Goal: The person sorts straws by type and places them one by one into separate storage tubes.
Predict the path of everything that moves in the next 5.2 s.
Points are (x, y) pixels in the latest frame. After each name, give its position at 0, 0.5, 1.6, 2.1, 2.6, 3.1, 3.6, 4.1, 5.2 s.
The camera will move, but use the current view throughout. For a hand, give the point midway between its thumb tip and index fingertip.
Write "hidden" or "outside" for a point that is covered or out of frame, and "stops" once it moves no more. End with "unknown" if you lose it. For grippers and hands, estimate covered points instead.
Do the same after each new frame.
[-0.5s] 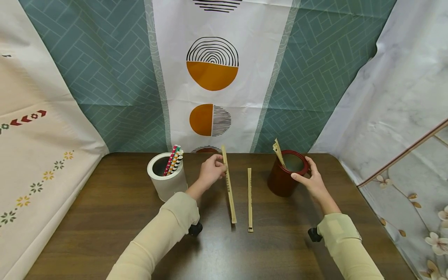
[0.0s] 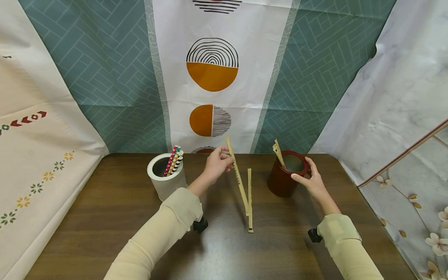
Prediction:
kraft paper-wrapped straw: (238, 177) (250, 160) (263, 145) (271, 149) (278, 156) hidden hidden hidden hidden
left hand: (231, 154) (237, 140) (249, 134) (261, 140) (272, 151) (267, 160) (255, 172) (250, 182) (245, 194)

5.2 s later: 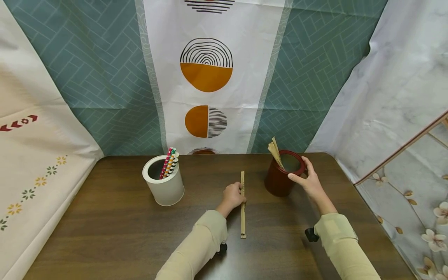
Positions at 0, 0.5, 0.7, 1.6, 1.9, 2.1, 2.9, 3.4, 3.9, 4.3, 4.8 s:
kraft paper-wrapped straw: (243, 205) (238, 210) (239, 210) (237, 206) (236, 194) (236, 187) (242, 163) (246, 148) (253, 145) (260, 148) (268, 153)
left hand: (242, 195) (240, 200) (241, 199) (236, 195) (234, 183) (232, 175) (235, 154) (237, 142) (245, 141) (253, 143) (263, 150)

